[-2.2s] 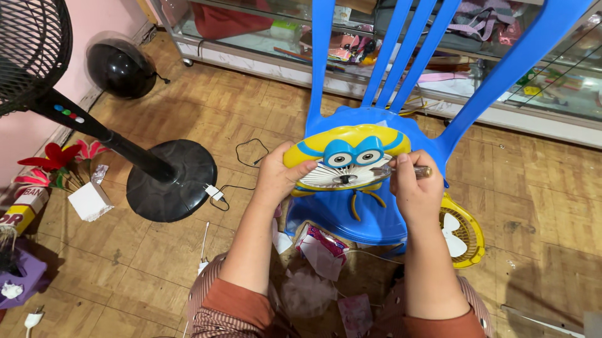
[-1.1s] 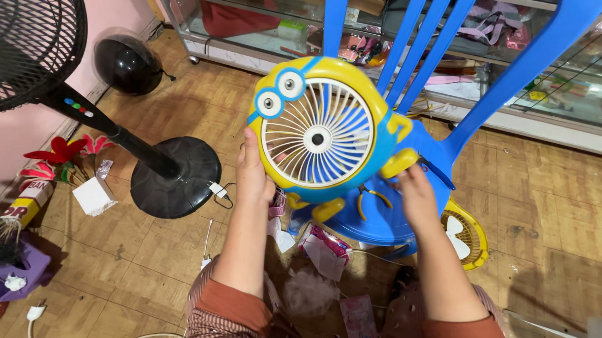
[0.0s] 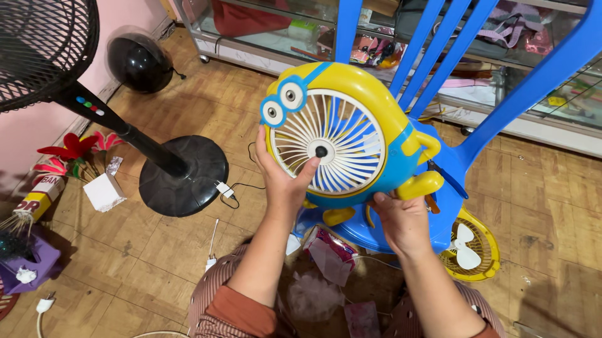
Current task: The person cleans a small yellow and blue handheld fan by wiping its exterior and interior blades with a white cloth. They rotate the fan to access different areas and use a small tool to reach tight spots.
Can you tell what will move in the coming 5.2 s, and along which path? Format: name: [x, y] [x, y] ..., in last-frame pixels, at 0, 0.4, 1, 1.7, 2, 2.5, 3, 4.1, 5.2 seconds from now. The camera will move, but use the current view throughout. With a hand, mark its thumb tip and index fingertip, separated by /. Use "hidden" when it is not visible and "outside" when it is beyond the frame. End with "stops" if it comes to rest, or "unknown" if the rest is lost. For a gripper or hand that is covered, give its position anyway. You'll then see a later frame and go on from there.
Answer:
yellow and blue minion fan cover: [339, 144] [334, 145] [331, 149] [327, 159] [324, 160] [326, 161] [337, 155] [321, 178] [329, 165]
left hand: [318, 158]/[260, 127] [308, 154]/[265, 131] [297, 149]/[263, 133] [290, 147]/[271, 136] [291, 147]/[271, 134] [300, 157]/[273, 131] [324, 176]/[282, 126] [272, 145]/[262, 120] [280, 147]/[257, 121]
right hand: [378, 196]/[385, 173] [369, 200]/[379, 173] [366, 205]/[374, 195] [359, 223]/[365, 207] [360, 228]/[359, 219] [363, 230]/[361, 220] [367, 225]/[368, 210] [362, 228]/[371, 211] [372, 218]/[381, 199]

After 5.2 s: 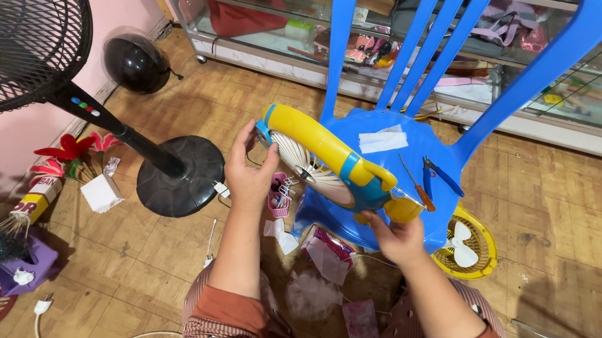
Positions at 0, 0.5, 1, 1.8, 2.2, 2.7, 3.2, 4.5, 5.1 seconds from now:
yellow and blue minion fan cover: [325, 164] [324, 163] [334, 154] [317, 165] [316, 169] [320, 167] [319, 165] [348, 153] [335, 150]
left hand: [276, 147]/[253, 121] [272, 147]/[248, 124] [293, 157]/[288, 143] [290, 156]/[287, 153] [280, 152]/[285, 147] [286, 151]/[291, 151] [283, 155]/[285, 155] [317, 176]/[317, 147] [327, 175]/[320, 158]
right hand: [369, 217]/[377, 198] [368, 215]/[376, 200] [370, 207]/[383, 195] [357, 212]/[358, 202] [358, 213]/[360, 196] [360, 207]/[368, 190] [362, 202]/[375, 188] [362, 191]/[382, 170] [341, 203]/[350, 180]

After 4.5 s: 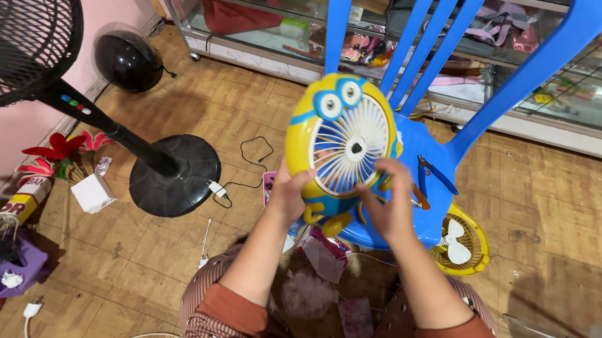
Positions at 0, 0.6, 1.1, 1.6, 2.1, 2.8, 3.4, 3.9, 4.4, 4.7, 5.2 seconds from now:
yellow and blue minion fan cover: [344, 148] [332, 146] [340, 146] [324, 146] [327, 142] [309, 137] [295, 154] [283, 148] [306, 148] [307, 148] [316, 150]
left hand: [313, 172]/[314, 142] [324, 170]/[316, 153] [327, 172]/[322, 153] [334, 171]/[324, 155] [349, 179]/[327, 153] [299, 169]/[284, 143] [277, 198]/[255, 170] [265, 201]/[240, 168] [277, 194]/[269, 159] [277, 192]/[266, 156] [277, 179]/[277, 154]
right hand: [358, 187]/[378, 166] [338, 199]/[346, 176] [340, 193]/[356, 162] [350, 183]/[354, 168] [355, 179]/[352, 168] [375, 194]/[373, 183] [377, 261]/[377, 265] [344, 278]/[339, 276] [342, 275]/[344, 276] [349, 283]/[357, 285] [396, 255]/[397, 249]

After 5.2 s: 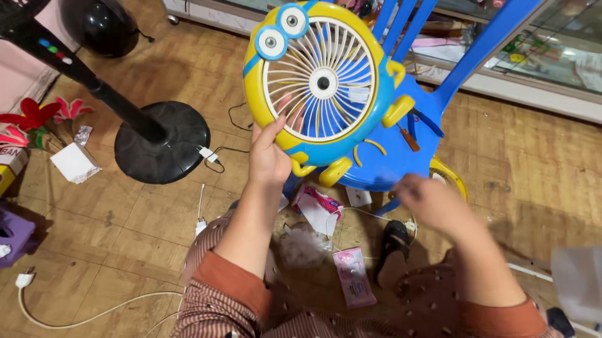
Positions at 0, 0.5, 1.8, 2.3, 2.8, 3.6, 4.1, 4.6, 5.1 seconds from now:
yellow and blue minion fan cover: [320, 86] [331, 74] [387, 56] [369, 58] [304, 9] [322, 16] [344, 31] [328, 54] [347, 97]
clear-handled screwdriver: hidden hidden [489, 92] [471, 94] [412, 101] [412, 66] [458, 115] [432, 115] [443, 112]
white wipe cloth: [358, 94] [358, 94] [358, 94] [358, 94] [358, 94] [397, 75] [434, 43] [401, 62] [448, 37]
left hand: [281, 118]/[278, 94] [274, 102]/[286, 83] [309, 100]/[289, 73] [311, 105]/[314, 87] [280, 89]/[260, 54] [287, 100]/[277, 68] [305, 106]/[305, 78] [308, 105]/[305, 88] [325, 107]/[322, 97]
right hand: [400, 193]/[400, 188] [439, 124]/[435, 115] [462, 98]/[450, 84] [474, 87]/[461, 81] [405, 102]/[407, 104] [396, 69]/[400, 74] [449, 87]/[451, 92] [405, 103]/[406, 103] [433, 96]/[430, 95]

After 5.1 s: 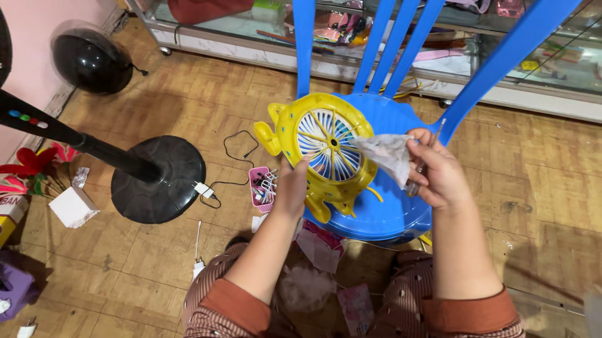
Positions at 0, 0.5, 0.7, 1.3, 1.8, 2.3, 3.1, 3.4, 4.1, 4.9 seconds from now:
yellow and blue minion fan cover: [325, 150] [339, 138] stops
clear-handled screwdriver: [425, 158] [407, 166] [391, 182] hidden hidden hidden hidden hidden hidden hidden
white wipe cloth: [388, 155] [366, 179] [357, 188] [331, 174] [330, 186] [332, 178] [332, 174] [332, 176] [335, 172] [331, 163]
left hand: [307, 155]/[305, 142] [327, 165]/[293, 147] [348, 188]/[340, 150] [323, 164]/[316, 140] [322, 167]/[319, 145] [329, 167]/[328, 159] [334, 168]/[333, 161] [333, 167]/[335, 163] [332, 164]/[336, 160] [325, 163]/[330, 161]
right hand: [414, 142]/[410, 141] [389, 156]/[386, 152] [374, 165]/[368, 162] [360, 201]/[363, 187] [354, 187]/[340, 163] [353, 177]/[339, 161] [349, 174]/[345, 161] [344, 180]/[339, 164] [337, 174]/[341, 166] [339, 177]/[342, 154]

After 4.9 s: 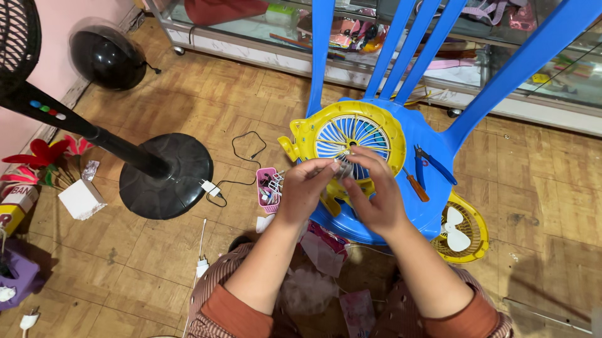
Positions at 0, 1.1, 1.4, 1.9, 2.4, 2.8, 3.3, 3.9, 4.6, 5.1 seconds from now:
yellow and blue minion fan cover: [351, 142] [351, 142] [349, 149] [347, 146] [347, 133] [356, 132] [358, 134] [368, 141] [366, 141] [369, 146]
clear-handled screwdriver: hidden [369, 228] [446, 167] [409, 175] [429, 167] [401, 210] [394, 211] [390, 217] stops
white wipe cloth: [344, 168] [347, 209] [427, 147] [400, 156] [410, 153] [369, 198] [363, 196] stops
left hand: [333, 168]/[338, 165] [330, 178]/[339, 178] [294, 147]/[275, 143] [323, 164]/[309, 150] [314, 170]/[327, 151] [314, 192]/[321, 176] [313, 195]/[321, 174] [322, 205]/[328, 176] [318, 209]/[324, 174] [320, 211]/[325, 175]
right hand: [347, 182]/[352, 159] [353, 210]/[342, 193] [421, 151]/[422, 143] [384, 157]/[384, 155] [395, 154]/[392, 146] [359, 187]/[372, 170] [357, 186]/[369, 167] [359, 189]/[369, 164] [356, 191]/[365, 165] [354, 192]/[363, 166]

